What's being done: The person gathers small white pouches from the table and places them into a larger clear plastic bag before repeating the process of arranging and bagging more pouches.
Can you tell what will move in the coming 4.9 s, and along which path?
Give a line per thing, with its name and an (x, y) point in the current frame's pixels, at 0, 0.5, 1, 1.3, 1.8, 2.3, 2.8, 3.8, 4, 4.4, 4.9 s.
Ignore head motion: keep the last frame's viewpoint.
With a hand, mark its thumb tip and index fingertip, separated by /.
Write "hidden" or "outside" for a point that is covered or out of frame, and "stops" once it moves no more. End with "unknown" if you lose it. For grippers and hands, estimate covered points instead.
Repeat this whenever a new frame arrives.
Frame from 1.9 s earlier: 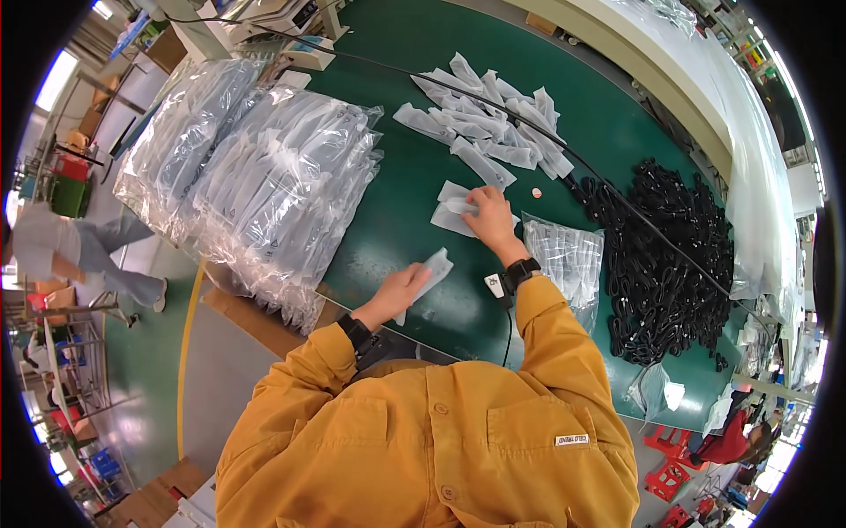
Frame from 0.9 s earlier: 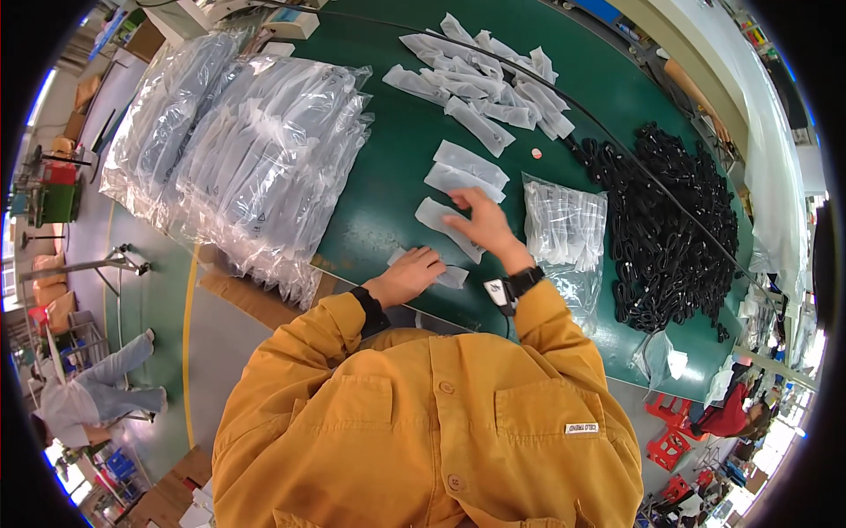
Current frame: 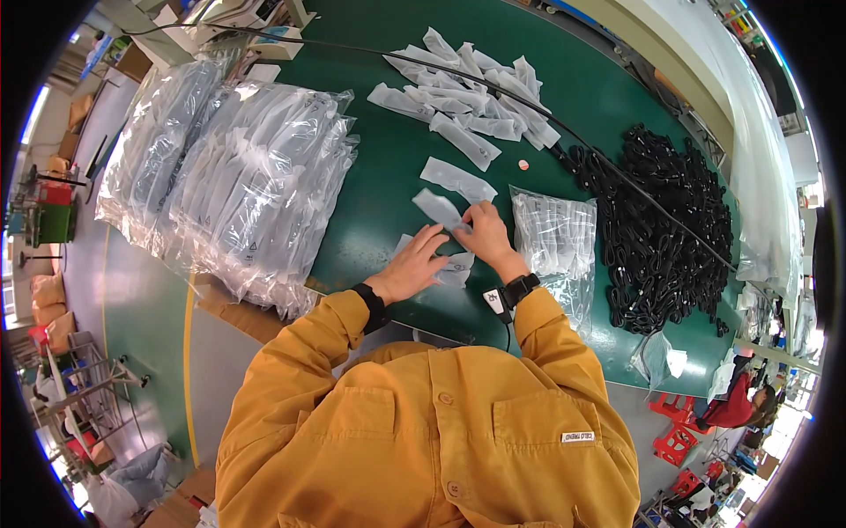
small white pouch: (442, 211) (482, 227) (442, 200) (429, 220) (437, 249) (436, 253) hidden hidden hidden hidden hidden
small white pouch: (459, 181) (459, 181) (459, 181) (459, 181) (459, 181) (439, 180) (435, 207) (443, 242) (443, 242) (443, 242) hidden
small white pouch: (465, 141) (465, 141) (465, 141) (465, 141) (465, 141) (465, 141) (465, 141) (463, 156) (472, 188) (469, 177) (439, 185)
left hand: (434, 282)/(450, 263) (435, 284)/(449, 265) (435, 283)/(450, 265) (434, 284)/(447, 266) (431, 280)/(439, 263) (434, 283)/(445, 261) (439, 284)/(455, 248) (438, 284)/(452, 239) stops
right hand: (462, 228)/(468, 216) (468, 237)/(471, 219) (438, 202)/(439, 195) (432, 231)/(437, 213) (453, 228)/(457, 213) (438, 171)/(439, 168) (429, 201)/(432, 191) (462, 185)/(466, 177) (479, 180)/(477, 176) (458, 180)/(462, 176) (424, 180)/(429, 175)

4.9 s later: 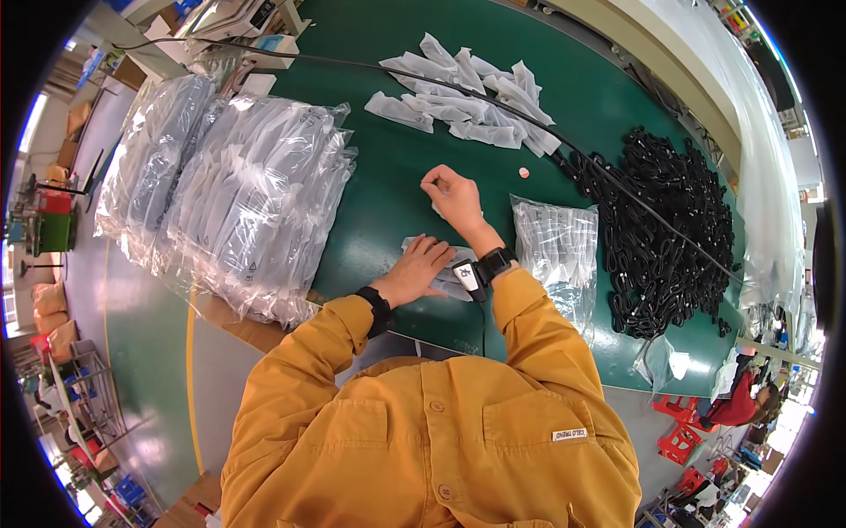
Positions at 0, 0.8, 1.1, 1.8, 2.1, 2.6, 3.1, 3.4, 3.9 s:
small white pouch: (439, 281) (439, 281) (443, 270) (465, 343) (558, 380) (558, 284) hidden hidden hidden
small white pouch: (439, 195) (452, 242) (456, 250) hidden hidden hidden hidden hidden hidden
left hand: (441, 294)/(455, 251) (440, 290)/(455, 247) (432, 289)/(447, 252) (460, 345)/(480, 309) (534, 339)/(544, 321) (533, 336)/(539, 335) (543, 232)/(545, 209) (549, 221)/(543, 192) (554, 223)/(559, 201)
right hand: (424, 190)/(429, 185) (460, 253)/(461, 231) (442, 290)/(452, 248) (474, 372)/(494, 335) (546, 408)/(583, 389) (542, 293)/(583, 284) (547, 295)/(565, 274) (548, 280)/(564, 257) (532, 283)/(559, 260)

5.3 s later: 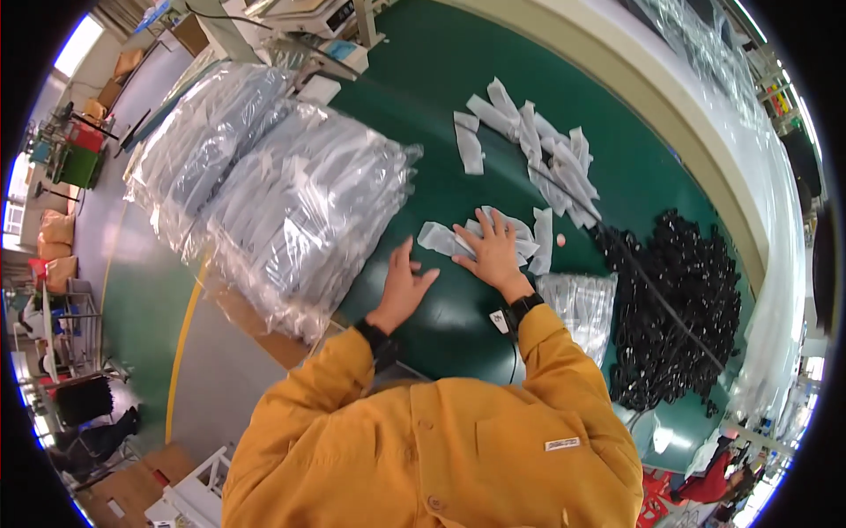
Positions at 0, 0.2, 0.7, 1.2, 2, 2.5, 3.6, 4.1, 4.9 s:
small white pouch: (447, 242) (461, 291) (444, 353) (438, 361) (474, 360) stops
small white pouch: hidden hidden (488, 286) (467, 303) (462, 321) (462, 321) hidden hidden hidden
small white pouch: hidden hidden hidden (498, 270) (492, 272) (450, 305) (461, 321) hidden hidden
small white pouch: (513, 230) (516, 258) (506, 254) (506, 254) (506, 254) (505, 254) (473, 279) (465, 297) (468, 308)
left hand: (432, 270)/(418, 246) (439, 270)/(434, 258) (428, 294)/(427, 297) (427, 323)/(436, 316) (446, 336)/(456, 330) (446, 332)/(458, 324) (450, 344)/(474, 318) (451, 340)/(468, 316) (452, 345)/(467, 317)
right hand: (456, 256)/(458, 226) (467, 281)/(471, 263) (491, 271)/(494, 268) (476, 323)/(487, 308) (508, 289)/(514, 284) (499, 279)/(505, 268) (486, 297)/(494, 284) (537, 274)/(539, 267) (542, 247)/(546, 245)

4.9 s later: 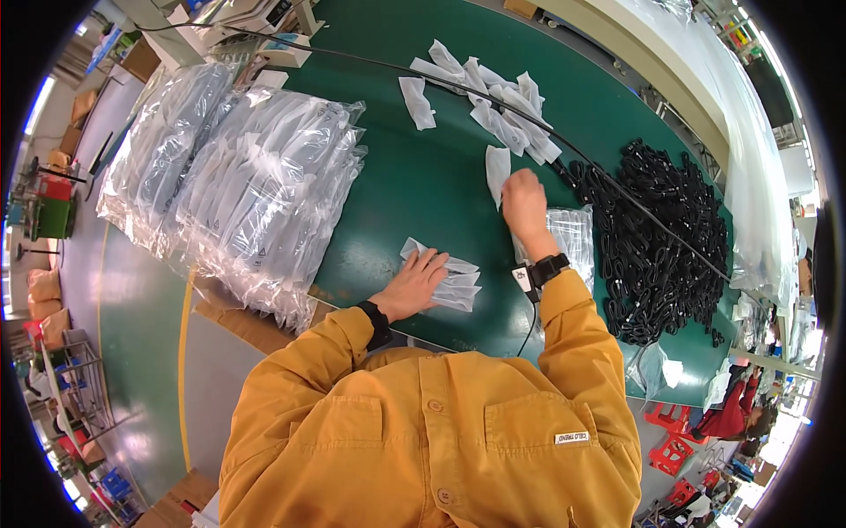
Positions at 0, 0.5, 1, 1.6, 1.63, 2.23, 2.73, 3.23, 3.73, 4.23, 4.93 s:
clear plastic bag of pouches: (568, 253) (568, 253) (568, 253) (568, 253) (568, 253) (568, 253) (567, 280) (554, 272) (562, 282) (573, 281) (550, 261)
small white pouch: (443, 293) (443, 293) (443, 293) (465, 286) (467, 287) (598, 411) (603, 373) hidden hidden hidden hidden
small white pouch: (498, 176) (446, 225) (438, 247) (436, 257) (437, 258) hidden hidden hidden hidden hidden hidden
left hand: (433, 302)/(442, 271) (433, 309)/(453, 269) (433, 302)/(453, 265) (415, 299)/(442, 270) (412, 297)/(439, 269) (517, 345)/(528, 319) (542, 322)/(540, 318) (517, 328)/(517, 326) (515, 329)/(514, 325) (524, 328)/(525, 324) (447, 311)/(445, 307)
right hand: (503, 187)/(507, 184) (464, 203)/(475, 196) (457, 258)/(460, 242) (434, 305)/(449, 261) (432, 302)/(446, 261) (534, 408)/(548, 372) (539, 337)/(539, 317) (506, 302)/(531, 287) (508, 315)/(543, 300) (512, 332)/(522, 322) (515, 158)/(538, 131)

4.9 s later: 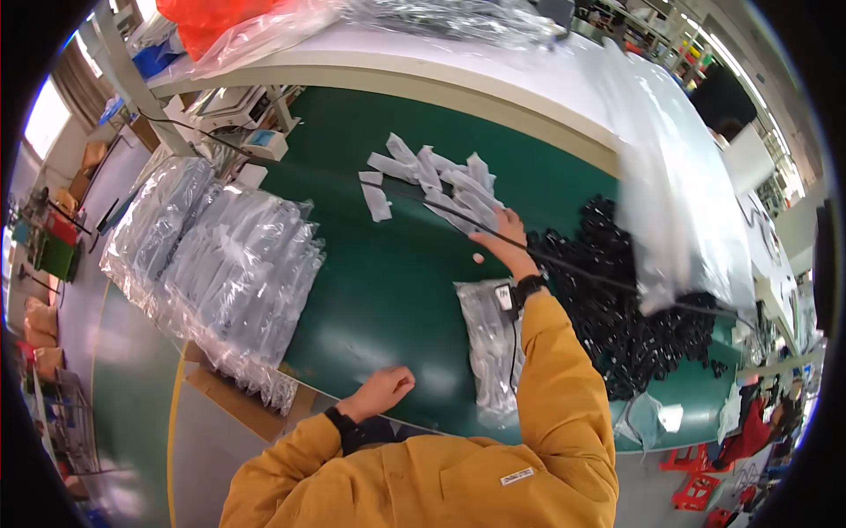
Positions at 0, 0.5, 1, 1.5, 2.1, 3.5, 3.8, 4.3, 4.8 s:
small white pouch: hidden (393, 257) (386, 306) (366, 346) (378, 370) (387, 375) stops
small white pouch: hidden hidden (420, 294) (424, 340) (418, 330) (395, 370) (395, 370) hidden hidden
small white pouch: hidden hidden hidden (414, 295) (414, 295) (427, 320) (409, 325) (394, 349) (405, 356)
small white pouch: hidden hidden (414, 279) (414, 279) (414, 279) (414, 279) (414, 279) (414, 279) (443, 297)
small white pouch: hidden (414, 232) (414, 251) stops
left hand: (411, 388)/(408, 385) (365, 346)/(362, 336) (384, 307)/(379, 305) (347, 341)/(343, 330) (377, 379)/(374, 366) (393, 384)/(408, 367) (394, 386)/(405, 374) (396, 376)/(407, 365) (399, 379)/(410, 357)
right hand: (472, 238)/(493, 208) (418, 268)/(434, 235) (446, 317)/(455, 295) (422, 316)/(431, 311) (432, 352)/(440, 343) (423, 306)/(428, 305) (428, 330)/(431, 317) (427, 329)/(432, 316) (434, 281)/(439, 280)

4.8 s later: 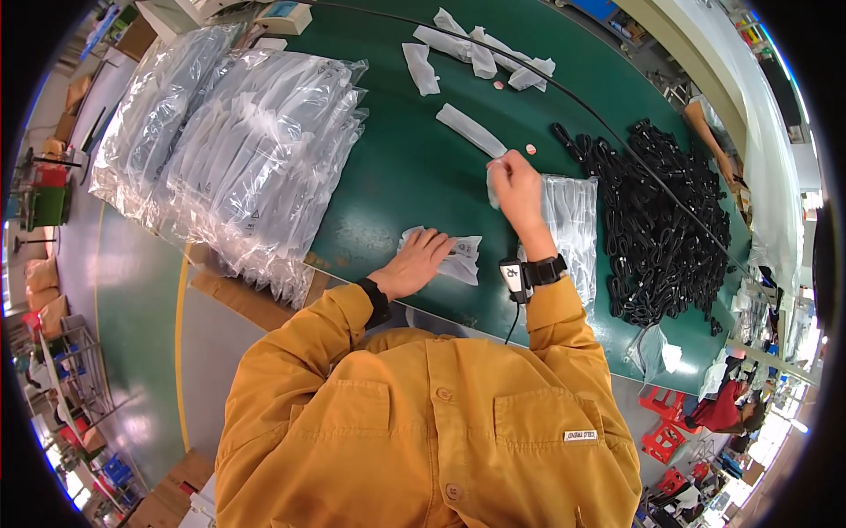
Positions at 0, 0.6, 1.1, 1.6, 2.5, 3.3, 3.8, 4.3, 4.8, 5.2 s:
clear plastic bag of pouches: (566, 238) (566, 238) (566, 238) (566, 238) (566, 238) (580, 257) (586, 256) (542, 210) stops
small white pouch: (444, 265) (444, 265) (444, 265) (451, 258) (513, 313) (587, 307) hidden hidden hidden hidden
small white pouch: (494, 185) (439, 214) (444, 240) hidden hidden hidden hidden hidden hidden hidden
small white pouch: (471, 131) (471, 131) (465, 129) (443, 217) hidden hidden hidden hidden hidden hidden
bunch of small white pouches: (500, 59) (500, 59) (500, 59) (500, 59) (500, 59) (500, 59) (500, 59) (500, 59) (462, 72) (443, 153)
small white pouch: (420, 69) (420, 69) (420, 69) (420, 69) (420, 69) (420, 69) (420, 69) (420, 69) (413, 76) (380, 84)
left hand: (434, 270)/(449, 246) (436, 271)/(455, 240) (433, 278)/(453, 246) (426, 268)/(448, 230) (468, 305)/(493, 272) (553, 304)/(555, 303) (535, 301)/(540, 290) (424, 262)/(421, 208) (433, 263)/(432, 203) (419, 252)/(417, 209)
right hand: (488, 166)/(493, 166) (463, 230)/(469, 214) (480, 154)/(488, 140) (463, 235)/(456, 215) (473, 328)/(499, 290) (538, 291)/(578, 276) (574, 306)/(592, 288) (527, 81)/(553, 69) (455, 89)/(473, 71) (440, 187)/(455, 162)

